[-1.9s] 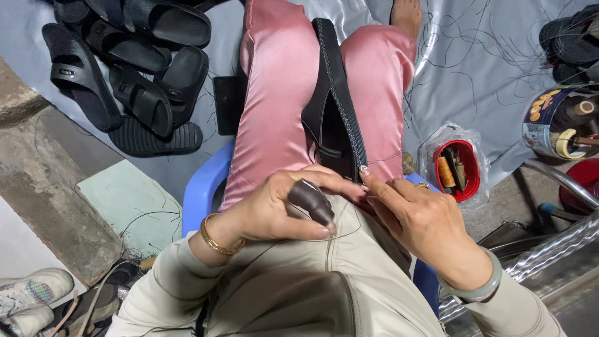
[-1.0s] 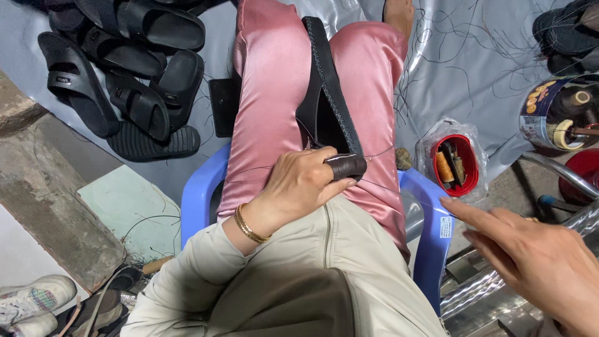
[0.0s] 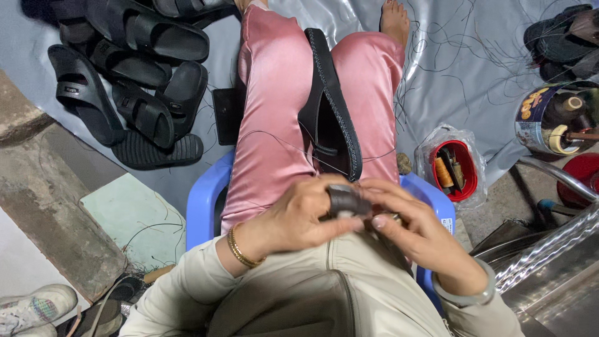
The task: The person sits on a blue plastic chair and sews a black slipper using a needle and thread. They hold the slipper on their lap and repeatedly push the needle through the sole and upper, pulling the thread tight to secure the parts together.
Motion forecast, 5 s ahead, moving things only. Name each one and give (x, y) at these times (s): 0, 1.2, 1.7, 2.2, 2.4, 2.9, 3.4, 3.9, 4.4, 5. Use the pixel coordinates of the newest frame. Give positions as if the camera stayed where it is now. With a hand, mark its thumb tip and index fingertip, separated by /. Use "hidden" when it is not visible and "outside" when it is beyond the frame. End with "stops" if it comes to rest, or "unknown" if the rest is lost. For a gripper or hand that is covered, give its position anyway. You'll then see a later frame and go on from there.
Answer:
black flip-flop with stitched sole: (331, 107) (331, 107) (331, 107) (323, 99) (319, 95) (315, 101) (319, 101) (326, 105) stops
wooden-handled sewing awl: (391, 217) (443, 179) (391, 184) (377, 181) (369, 178) (370, 181) (364, 185) (380, 190) (397, 194) (504, 168)
black sewing thread: (314, 164) (373, 152) (283, 166) (263, 154) (259, 153) (326, 221) (329, 190) (386, 186) (312, 159) (366, 192)
left hand: (359, 220)/(349, 213) (347, 171)/(332, 138) (168, 130)/(158, 111) (352, 192)/(323, 163) (346, 188)/(327, 157) (320, 226)/(324, 222) (332, 190)/(327, 192) (345, 179)/(331, 175) (276, 156)/(259, 145) (308, 173)/(298, 176)
right hand: (387, 211)/(369, 191) (424, 174)/(426, 180) (394, 198)/(370, 169) (396, 197)/(363, 168) (367, 191)/(367, 185) (371, 190)/(379, 189) (372, 188)/(357, 172) (479, 234)/(454, 193) (372, 201)/(387, 183) (481, 162)/(491, 131)

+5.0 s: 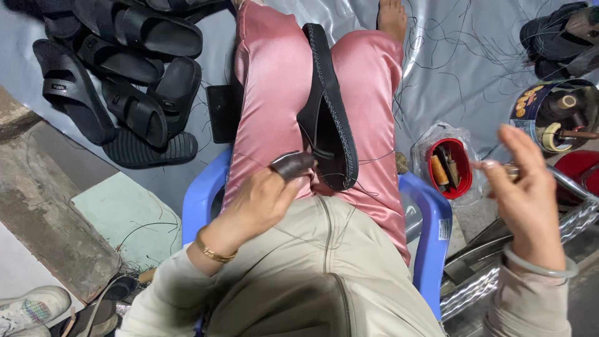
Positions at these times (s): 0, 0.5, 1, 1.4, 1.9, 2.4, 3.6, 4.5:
wooden-handled sewing awl: (505, 170) (402, 192) (505, 165) (395, 196) (400, 206) (462, 144) (393, 159) (383, 188)
black sewing thread: (367, 194) (358, 184) (371, 160) (338, 174) (293, 150) (316, 146) (274, 184) (253, 178)
left hand: (309, 175)/(298, 177) (352, 206)/(325, 200) (298, 187)/(294, 163) (288, 177)/(306, 174) (188, 66)/(210, 83) (260, 160)/(262, 142) (198, 164)/(182, 150) (343, 196)/(322, 166)
right hand: (483, 164)/(494, 133) (377, 190)/(371, 196) (481, 157)/(486, 135) (374, 193)/(370, 183) (414, 163)/(415, 183) (428, 129)/(425, 139) (383, 172)/(380, 155) (399, 204)/(363, 177)

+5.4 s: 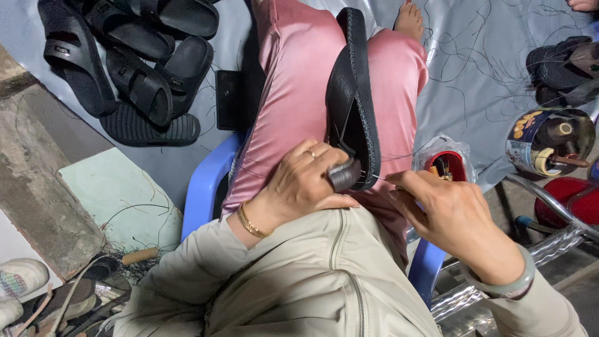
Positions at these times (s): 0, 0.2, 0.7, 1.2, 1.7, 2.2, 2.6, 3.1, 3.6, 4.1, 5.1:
wooden-handled sewing awl: (398, 186) (402, 186) (382, 186) (482, 222) (412, 195) (398, 193) (492, 181) (413, 180) (404, 209) (441, 166) (393, 179)
black sewing thread: (267, 164) (357, 172) (349, 182) (407, 191) (352, 170) (362, 198) (390, 151) (374, 173) (329, 153) (393, 151) (273, 146)
left hand: (357, 192)/(332, 176) (336, 196)/(323, 200) (352, 190)/(354, 162) (365, 179)/(351, 169) (322, 156)/(304, 148) (362, 203)/(358, 207) (323, 166)/(325, 159) (311, 199)/(301, 192) (241, 68)/(266, 87) (361, 190)/(333, 183) (359, 195)/(342, 161)
right hand: (393, 197)/(395, 187) (393, 195)/(401, 184) (387, 193)/(374, 163) (471, 233)/(452, 185) (390, 196)/(395, 189) (383, 200)/(371, 193) (469, 171)/(483, 144) (390, 176)/(388, 172) (437, 171)/(429, 195) (423, 171)/(424, 162) (419, 197)/(378, 165)

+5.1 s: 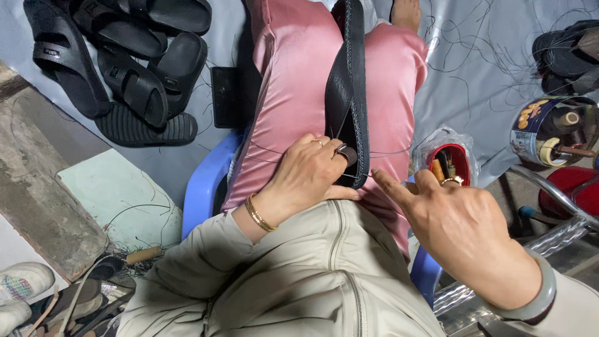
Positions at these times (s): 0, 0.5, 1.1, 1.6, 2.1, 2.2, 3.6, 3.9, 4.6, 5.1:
wooden-handled sewing awl: (393, 184) (384, 178) (383, 181) (391, 183) (430, 228) (435, 216) (425, 178) (416, 207) (398, 179) (392, 177)
black sewing thread: (270, 151) (270, 150) (336, 175) (347, 177) (376, 205) (356, 179) (318, 132) (311, 135) (292, 152) (265, 145)
left hand: (358, 200)/(340, 165) (355, 193)/(338, 163) (349, 224)/(346, 219) (350, 199)/(357, 156) (330, 163)/(321, 170) (306, 145)/(296, 147) (225, 40)/(247, 34) (220, 30)/(241, 48) (170, 128)/(135, 120) (355, 195)/(338, 159)
right hand: (420, 202)/(378, 170) (381, 193)/(383, 185) (387, 190)/(392, 189) (393, 197)/(373, 161) (432, 232)/(423, 226) (435, 213)/(420, 218) (432, 170)/(429, 192) (440, 168)/(431, 193) (406, 193)/(384, 166) (406, 189)/(379, 165)

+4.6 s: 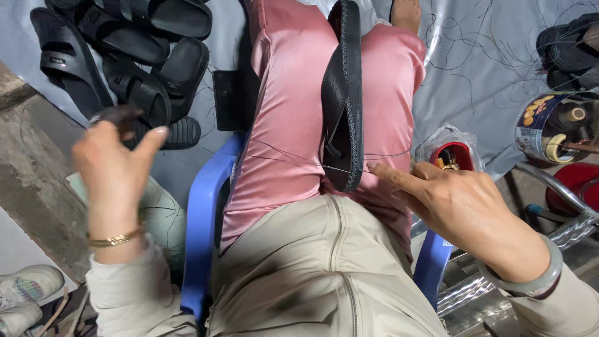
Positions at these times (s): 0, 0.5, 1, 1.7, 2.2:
wooden-handled sewing awl: (393, 181) (388, 179) (383, 179) (382, 180) (377, 181)
black sewing thread: (290, 155) (263, 150) (265, 153) (260, 163) (342, 177)
left hand: (170, 135)/(136, 128) (352, 197)/(334, 162) (351, 192)/(334, 164) (341, 201)/(327, 196) (337, 188)/(336, 170)
right hand: (402, 194)/(379, 168) (402, 190)/(375, 167) (407, 195)/(370, 166) (385, 191)/(387, 185) (382, 188)/(363, 163)

